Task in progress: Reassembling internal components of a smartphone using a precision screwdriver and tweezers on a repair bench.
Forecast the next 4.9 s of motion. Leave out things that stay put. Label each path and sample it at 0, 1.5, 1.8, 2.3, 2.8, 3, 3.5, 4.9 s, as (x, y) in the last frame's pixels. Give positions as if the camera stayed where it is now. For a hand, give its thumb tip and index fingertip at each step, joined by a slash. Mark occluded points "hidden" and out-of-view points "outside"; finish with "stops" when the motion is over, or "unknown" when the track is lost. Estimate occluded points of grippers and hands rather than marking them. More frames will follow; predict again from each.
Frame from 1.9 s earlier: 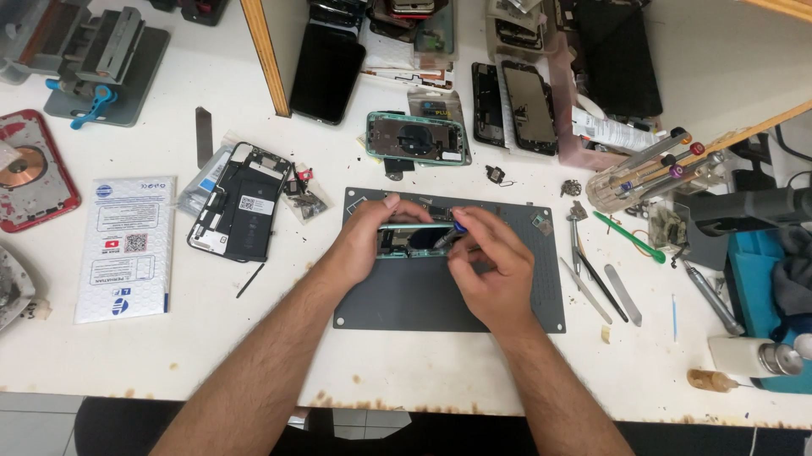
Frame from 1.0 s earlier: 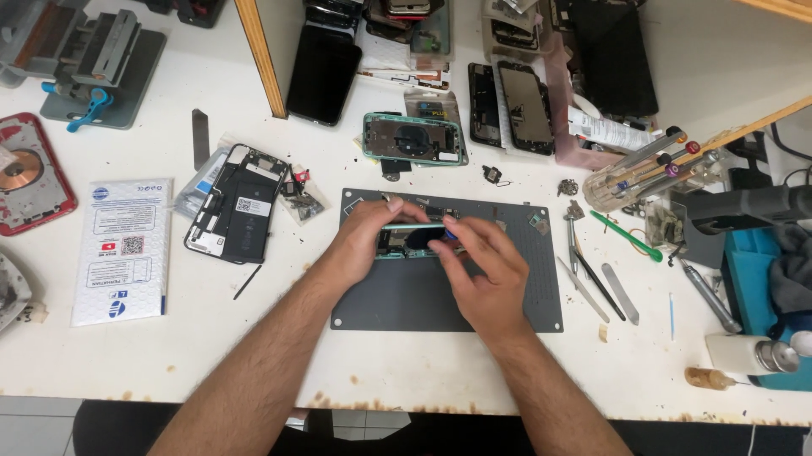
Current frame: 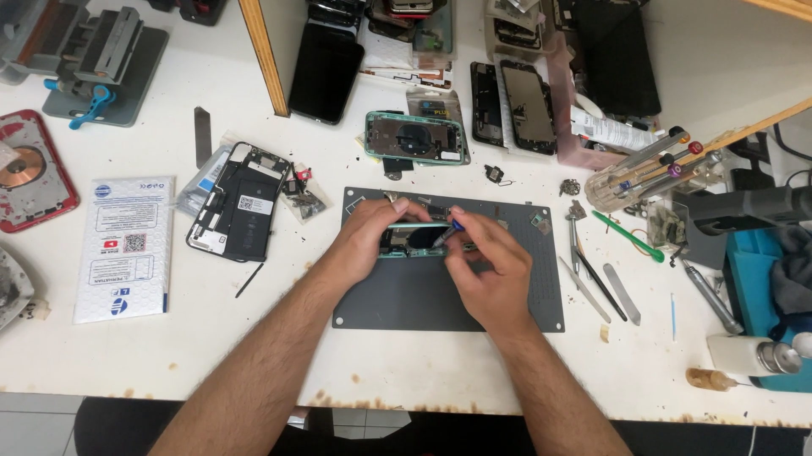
blue-capped precision screwdriver: (447, 236) (473, 251) (471, 251) (551, 286) (536, 295) stops
black tweezers: (601, 284) (601, 284) (601, 284) (601, 284) (597, 277) (600, 266) (469, 275) (421, 283)
right hand: (453, 242)/(456, 212) (472, 260)/(465, 244) (472, 261)/(467, 242) (556, 301)/(559, 285) (601, 289)/(598, 270) (598, 279)/(596, 260) (472, 278)/(471, 268) (439, 275)/(435, 261)

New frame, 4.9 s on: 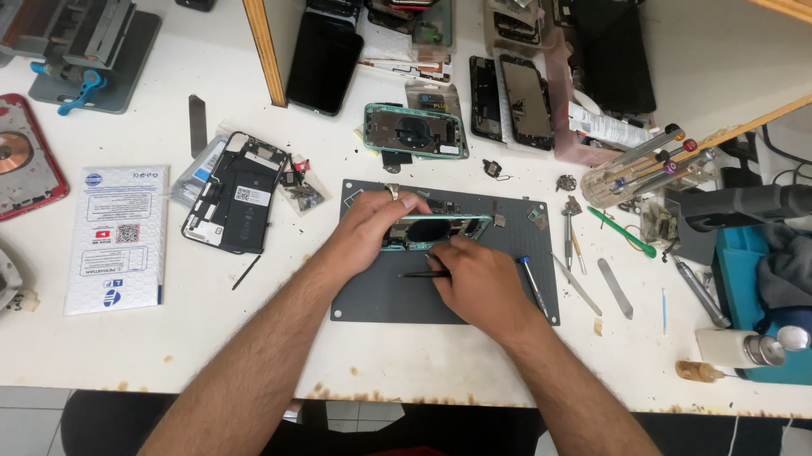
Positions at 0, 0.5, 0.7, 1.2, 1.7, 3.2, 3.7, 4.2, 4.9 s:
black tweezers: (429, 274) (421, 271) (430, 269) (493, 254) (482, 248) (441, 253) (440, 258) (438, 259) (469, 247)
right hand: (439, 269)/(434, 254) (438, 271)/(438, 266) (438, 269)/(437, 263) (459, 266)/(450, 251) (454, 257)/(451, 246) (445, 252)/(438, 241) (443, 254)/(437, 242) (447, 256)/(439, 243) (471, 262)/(459, 245)

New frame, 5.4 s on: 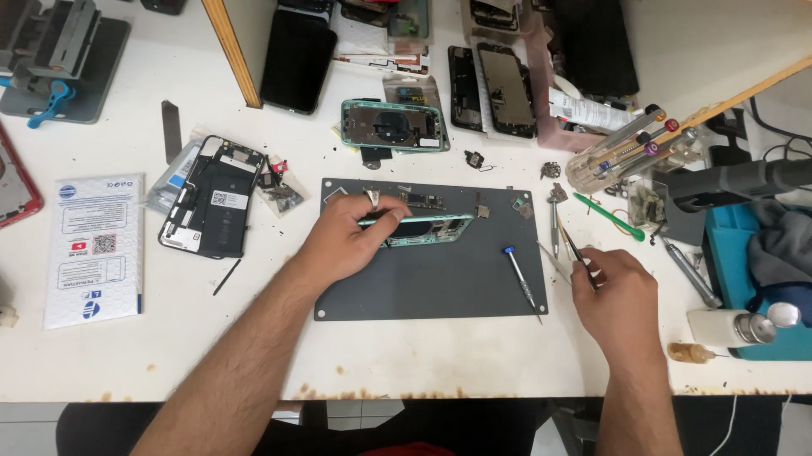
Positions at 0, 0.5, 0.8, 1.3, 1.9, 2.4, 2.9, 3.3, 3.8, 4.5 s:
blue-capped precision screwdriver: (523, 281) (519, 275) (522, 256) (490, 251) (518, 242) (550, 238) (552, 237) (553, 237) (553, 237) (482, 231)
left hand: (396, 208)/(411, 214) (403, 216)/(406, 222) (404, 214)/(406, 220) (405, 216)/(408, 219) (404, 215)/(408, 218) (404, 215)/(407, 221) (404, 214)/(406, 219) (403, 215)/(406, 219) (403, 214)/(406, 219) (407, 233)/(399, 214)
right hand: (584, 267)/(583, 251) (521, 287)/(523, 273) (520, 270)/(516, 255) (474, 268)/(529, 215) (503, 255)/(555, 212) (534, 247)/(584, 212) (535, 244)/(584, 211) (537, 244)/(587, 212) (536, 244)/(586, 212) (464, 247)/(510, 200)

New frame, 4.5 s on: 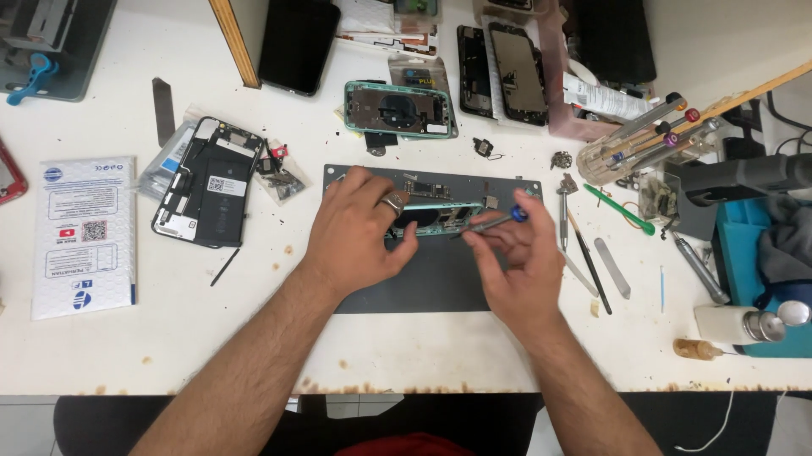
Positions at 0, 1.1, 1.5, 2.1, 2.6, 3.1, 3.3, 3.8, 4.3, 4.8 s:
blue-capped precision screwdriver: (492, 223) (453, 217) (453, 218) (450, 214) (448, 213) (445, 214) (445, 215) (448, 215) (440, 227) (468, 240)
left hand: (413, 224)/(405, 203) (412, 240)/(404, 204) (410, 239)/(404, 204) (409, 236)/(404, 204) (404, 236)/(403, 206) stops
right hand: (473, 239)/(524, 191) (447, 229)/(472, 196) (445, 229)/(469, 195) (447, 224)/(458, 191) (453, 222)/(461, 189) (450, 216)/(451, 188) (448, 217)/(451, 188) (453, 216)/(459, 189) (437, 232)/(443, 204) (461, 258)/(493, 211)

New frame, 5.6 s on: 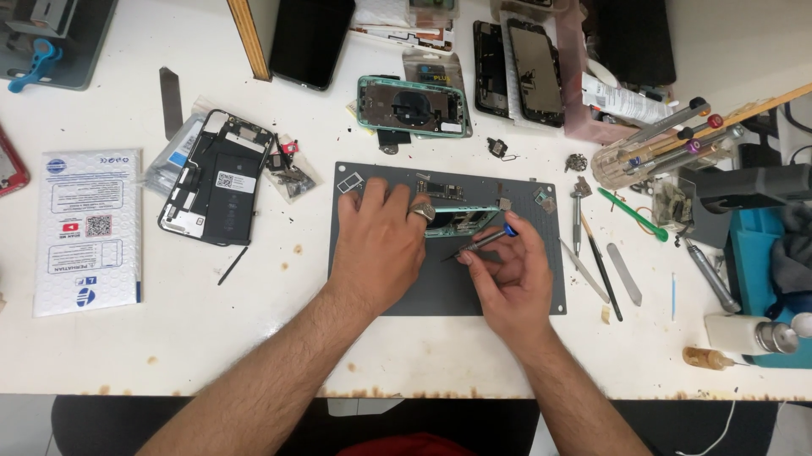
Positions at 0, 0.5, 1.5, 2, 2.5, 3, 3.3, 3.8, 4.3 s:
blue-capped precision screwdriver: (480, 243) (537, 222) (573, 220) (573, 222) (574, 224) (575, 225) (485, 222) (459, 222) (456, 221)
right hand: (471, 259)/(508, 215) (518, 239)/(573, 192) (556, 230)/(611, 196) (556, 232)/(612, 196) (556, 233)/(612, 197) (556, 235)/(619, 196) (476, 240)/(511, 199) (451, 233)/(470, 200) (451, 232)/(468, 197)

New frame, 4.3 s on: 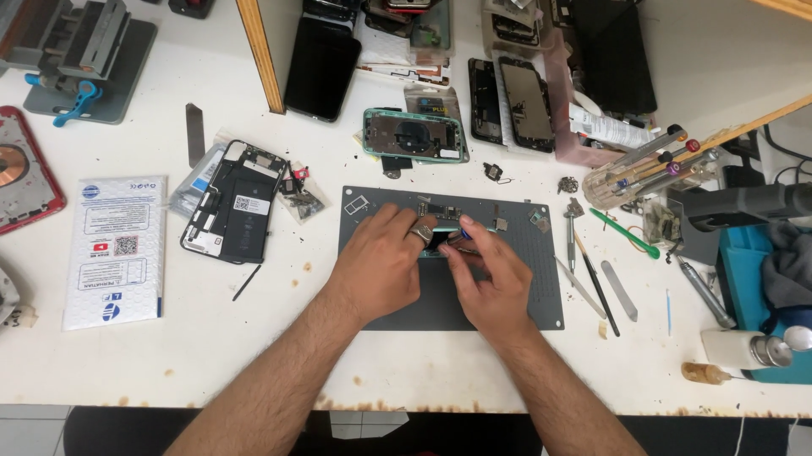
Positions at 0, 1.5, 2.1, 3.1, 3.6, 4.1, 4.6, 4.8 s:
right hand: (451, 250)/(466, 217) (459, 241)/(464, 214) (455, 244)/(464, 214) (455, 245)/(462, 216) (476, 243)/(484, 218) (475, 243)/(479, 217) (473, 236)/(474, 211) (468, 237)/(476, 211)

